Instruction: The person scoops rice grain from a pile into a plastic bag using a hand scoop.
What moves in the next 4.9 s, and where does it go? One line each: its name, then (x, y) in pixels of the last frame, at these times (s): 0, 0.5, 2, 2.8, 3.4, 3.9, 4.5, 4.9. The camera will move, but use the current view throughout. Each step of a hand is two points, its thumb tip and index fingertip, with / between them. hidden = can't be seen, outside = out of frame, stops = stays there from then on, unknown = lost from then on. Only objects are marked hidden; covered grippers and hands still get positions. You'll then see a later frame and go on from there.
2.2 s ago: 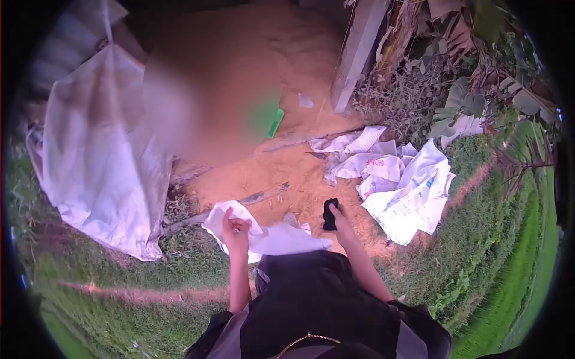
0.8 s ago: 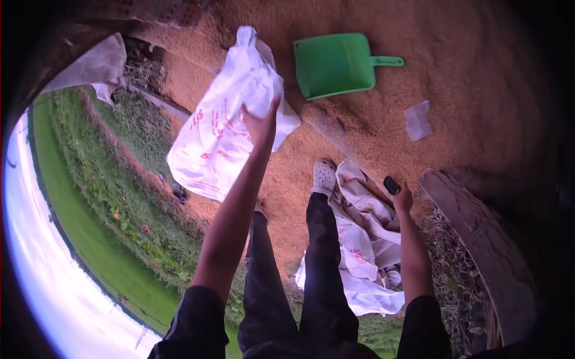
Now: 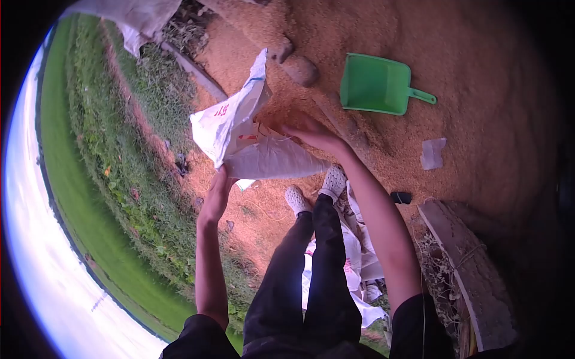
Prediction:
white woven sack with red print: (244, 130) (182, 165) (198, 177) (141, 355) outside (153, 356) (154, 358) (153, 352)
short blue string: (257, 79) hidden hidden (75, 339) (134, 315) (105, 295) (96, 286) (60, 312)
left hand: (222, 165)/(234, 156) (199, 213)/(176, 197) (170, 220)/(184, 219) (127, 344)/(125, 333) (148, 356)/(148, 347) (150, 356)/(148, 347) (151, 357)/(150, 349) (154, 350)/(152, 343)
right hand: (290, 125)/(299, 112) (220, 229)/(216, 211) (249, 193)/(262, 192) unknown

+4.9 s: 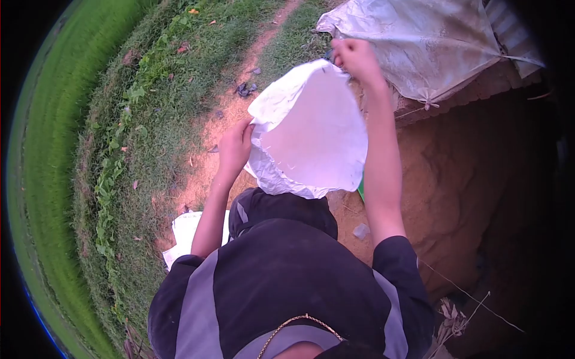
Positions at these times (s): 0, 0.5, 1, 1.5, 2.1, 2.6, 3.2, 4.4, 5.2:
white woven sack with red print: (307, 133) (297, 134) (270, 153) (279, 118) (293, 115) (315, 137) (295, 154) (314, 151) (399, 162)
green plastic scoop: (361, 188) (361, 188) (361, 188) (361, 188) (361, 188) (361, 188) (361, 188) (361, 188) (393, 194)
short blue string: (340, 41) (401, 37) hidden hidden hidden hidden hidden hidden hidden
left hand: (252, 126)/(252, 122) (233, 133)/(233, 131) (248, 123)/(247, 123) (251, 124)/(244, 121) (255, 132)/(252, 131) (282, 147)/(279, 127) (235, 137)/(242, 127) (280, 172)/(289, 150) (403, 167)/(404, 140)
right hand: (330, 51)/(336, 63) (410, 43)/(402, 51) (280, 153)/(282, 145) (275, 152)/(272, 155) (291, 136)/(287, 138) (262, 163)/(262, 162) (280, 191)/(277, 186) (381, 208)/(385, 210) (386, 203)/(383, 204)

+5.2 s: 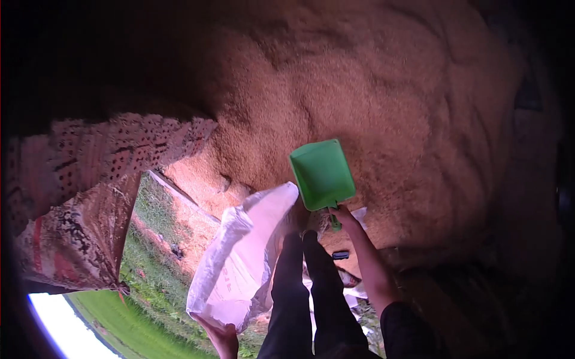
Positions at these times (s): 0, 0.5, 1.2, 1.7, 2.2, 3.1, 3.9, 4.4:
white woven sack with red print: (238, 260) (238, 172) (287, 122) (275, 136) (261, 148) (282, 164) (286, 152) (288, 152)
green plastic scoop: (323, 176) (364, 113) (383, 76) (343, 28) (311, 71) (274, 40) (357, 64) (406, 62)
left hand: (229, 329)/(192, 312) (254, 230)/(216, 215) (335, 166)/(300, 149) (293, 150)/(276, 142) (298, 148)/(273, 138) (300, 146)/(271, 143) (301, 147)/(276, 137) (293, 153)/(265, 140)
right hand: (327, 208)/(327, 206) (370, 144)/(367, 155) (387, 93)/(387, 99) (354, 36)/(359, 43) (342, 90)/(346, 88) (287, 49)/(292, 52) (378, 79)/(381, 85) (408, 69)/(409, 76)

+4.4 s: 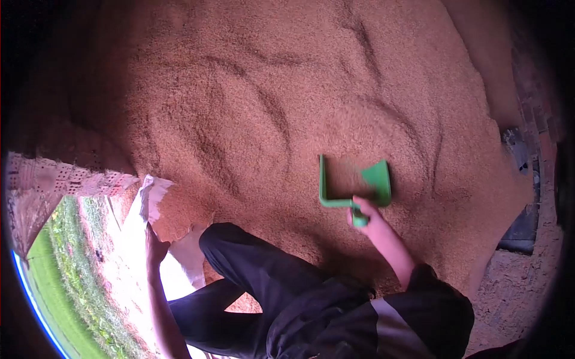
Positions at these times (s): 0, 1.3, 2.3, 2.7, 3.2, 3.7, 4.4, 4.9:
white woven sack with red print: (162, 242) (149, 259) (149, 252) (149, 262) (146, 254) (146, 249) (144, 269) (144, 256)
green plastic scoop: (354, 183) (184, 178) (243, 103) (223, 153) (219, 166) (228, 176) (172, 139) (173, 190)
left hand: (166, 245)/(145, 221) (170, 238)/(144, 221) (165, 237)/(140, 228) (171, 234)/(143, 221) (167, 236)/(139, 222) (168, 239)/(142, 223) (153, 240)/(138, 235) (156, 238)/(133, 226)
right hand: (355, 194)/(352, 203) (216, 200)/(224, 194) (241, 108)/(244, 114) (231, 170)/(238, 161) (242, 199)/(247, 200) (234, 186)/(238, 192) (181, 150)/(186, 154) (205, 213)/(214, 213)

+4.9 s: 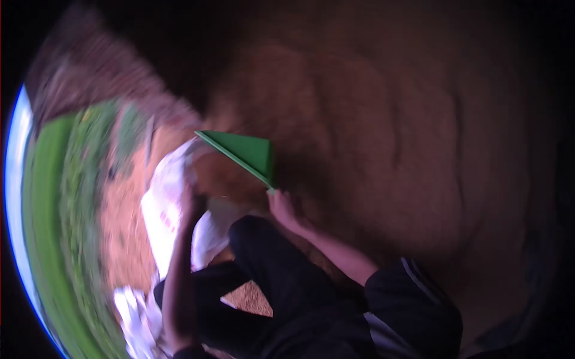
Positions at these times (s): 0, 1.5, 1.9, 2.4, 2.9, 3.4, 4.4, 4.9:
white woven sack with red print: (180, 202) (200, 202) (180, 207) (193, 195) (205, 201) (203, 199) (195, 211) (206, 206)
green plastic scoop: (247, 155) (464, 174) (370, 142) (308, 141) (511, 219) (449, 171) (246, 170) (514, 231)
left hand: (203, 192)/(184, 167) (205, 183)/(198, 170) (200, 194)/(193, 170) (204, 190)/(196, 165) (202, 190)/(200, 161) (203, 188)/(199, 161) (202, 193)/(185, 165) (197, 192)/(195, 161)
right hand: (269, 193)/(277, 197) (458, 188)/(462, 181) (373, 168)/(380, 162) (326, 181)/(331, 180) (492, 238)/(496, 242) (423, 202)/(430, 204) (262, 202)/(266, 203) (489, 247)/(492, 254)

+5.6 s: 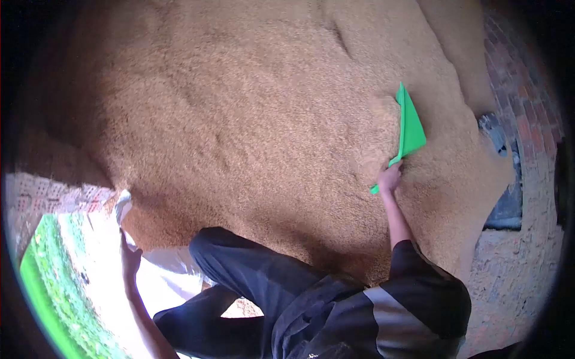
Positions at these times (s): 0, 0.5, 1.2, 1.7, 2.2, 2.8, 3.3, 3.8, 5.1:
white woven sack with red print: (148, 265) (143, 268) (146, 275) (146, 267) (148, 264) (143, 260) (147, 261) (139, 270) (132, 280)
green plastic scoop: (408, 127) (249, 145) (156, 231) (430, 109) (485, 181) (426, 158) (267, 134) (187, 182) (198, 67)
left hand: (138, 251)/(121, 229) (142, 250)/(120, 230) (138, 254)/(115, 240) (137, 252)/(118, 230) (137, 247)/(120, 222) (139, 244)/(122, 221) (144, 243)/(122, 225) (143, 246)/(117, 228) (135, 257)/(120, 241)
right hand: (388, 160)/(398, 162) (249, 189)/(255, 189) (187, 249)/(187, 246) (415, 142)/(418, 144) (461, 192)/(464, 196) (395, 188)/(397, 190) (268, 186)/(273, 178) (201, 228)/(205, 218) (220, 101)/(225, 101)

